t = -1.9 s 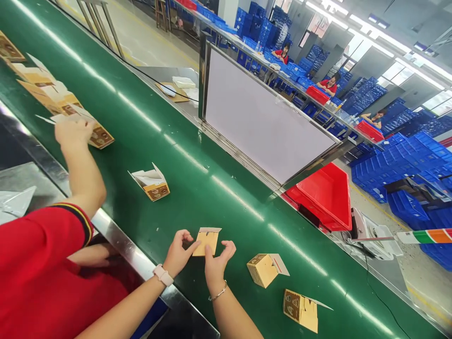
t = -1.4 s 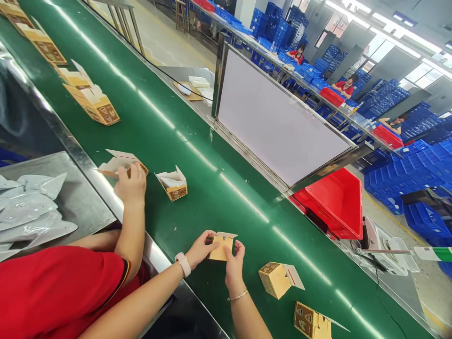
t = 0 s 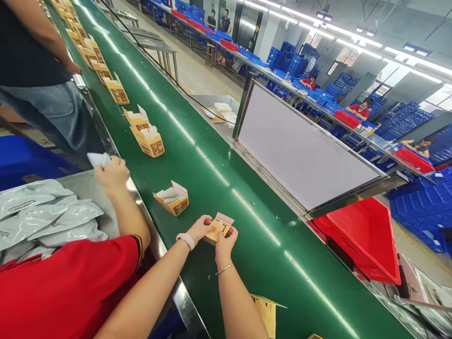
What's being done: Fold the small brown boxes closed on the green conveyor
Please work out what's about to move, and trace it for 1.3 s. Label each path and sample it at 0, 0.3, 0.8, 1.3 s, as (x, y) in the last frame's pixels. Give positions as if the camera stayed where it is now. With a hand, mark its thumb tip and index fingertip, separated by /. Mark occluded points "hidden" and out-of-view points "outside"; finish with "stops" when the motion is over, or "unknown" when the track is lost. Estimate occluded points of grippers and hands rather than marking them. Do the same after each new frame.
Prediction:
small brown cardboard box: (218, 229) (221, 235) (228, 249) (236, 260)
left hand: (217, 229)/(212, 221) (225, 237)/(220, 227) (229, 242)/(225, 235) (234, 253)/(231, 243)
right hand: (221, 231)/(229, 228) (227, 235)/(232, 234) (233, 240)/(238, 239) (240, 250)/(243, 250)

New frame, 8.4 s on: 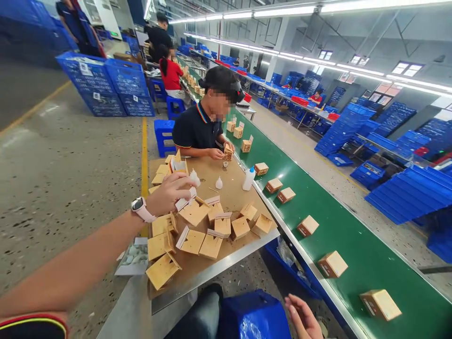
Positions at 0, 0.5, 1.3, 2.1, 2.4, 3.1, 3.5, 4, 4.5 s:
small brown cardboard box: (210, 245) (233, 247) (241, 300) (241, 294) (229, 304) (208, 277) (210, 272) (207, 274) (207, 276)
left hand: (187, 194)/(184, 201) (230, 232)/(232, 239) (228, 324)/(250, 276) (219, 320)/(247, 274) outside/(235, 291) (190, 304)/(190, 275) (202, 286)/(208, 271) (207, 266)/(200, 265) (211, 290)/(201, 261)

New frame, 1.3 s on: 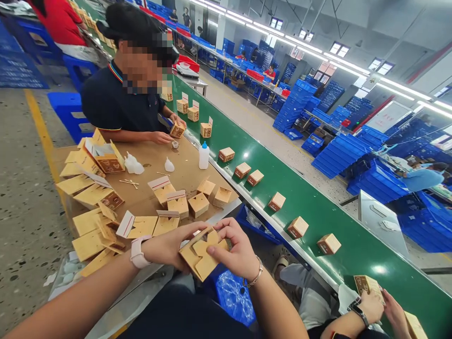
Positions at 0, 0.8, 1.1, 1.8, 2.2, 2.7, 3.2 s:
small brown cardboard box: (203, 252) (208, 251) (198, 263) (177, 252) (179, 248) (175, 250) (176, 251)
left hand: (193, 273)/(212, 234) (187, 275)/(211, 235) (178, 293)/(204, 252) (161, 278)/(155, 256) (173, 261)/(177, 248) (174, 243)/(167, 245) (183, 261)/(167, 242)
right hand: (208, 252)/(216, 249) (213, 243)/(220, 244) (209, 249)/(216, 248) (189, 266)/(182, 250) (183, 262)/(179, 247) (182, 244)/(190, 240) (184, 250)/(191, 237)

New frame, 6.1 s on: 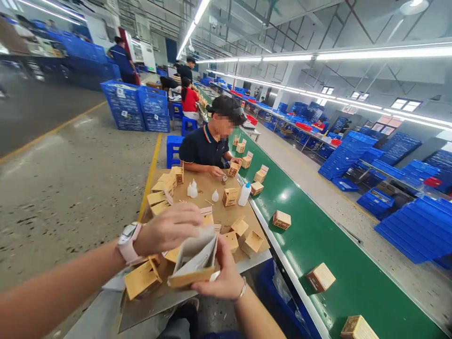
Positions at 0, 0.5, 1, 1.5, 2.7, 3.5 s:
small brown cardboard box: (194, 261) (200, 288) (175, 295) (176, 298) (176, 296) (180, 286)
right hand: (195, 297)/(211, 236) (201, 284)/(194, 279) outside/(181, 285) (187, 305)/(187, 278) (181, 293)/(193, 289) (194, 290)/(200, 280)

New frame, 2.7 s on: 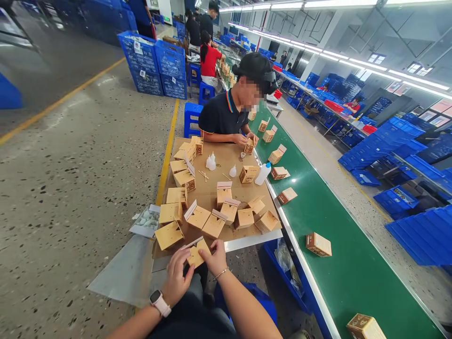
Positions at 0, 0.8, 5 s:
right hand: (200, 250)/(210, 249) (212, 252)/(217, 244) (162, 119)/(164, 124)

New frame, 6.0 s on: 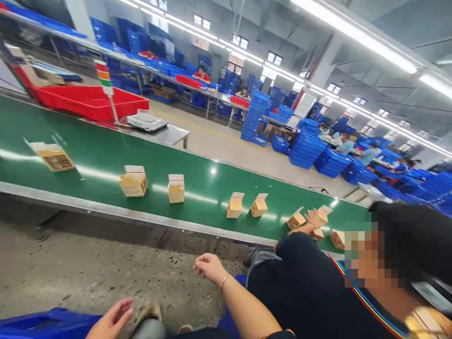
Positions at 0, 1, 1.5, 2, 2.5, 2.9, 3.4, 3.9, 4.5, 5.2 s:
small brown cardboard box: (176, 189) (196, 195) (199, 179) (198, 164) stops
small brown cardboard box: (133, 182) (133, 182) (133, 182) (169, 179) (171, 166) (158, 147) stops
small brown cardboard box: (55, 156) (55, 156) (55, 156) (55, 156) (55, 156) (55, 156) (116, 153) (123, 155) (119, 143) (119, 143)
small brown cardboard box: hidden (33, 126) (33, 126) (33, 126) (33, 126) (33, 126) (33, 126) (33, 126) (33, 126) (65, 140)
right hand: (194, 263)/(195, 263) (197, 208)/(202, 206) (200, 204)/(204, 201) (181, 202)/(180, 203) (194, 207)/(202, 205) (135, 187)/(139, 175) (145, 179)/(144, 180) (148, 189)/(152, 193) (105, 190)/(112, 179) (104, 184)/(109, 186)

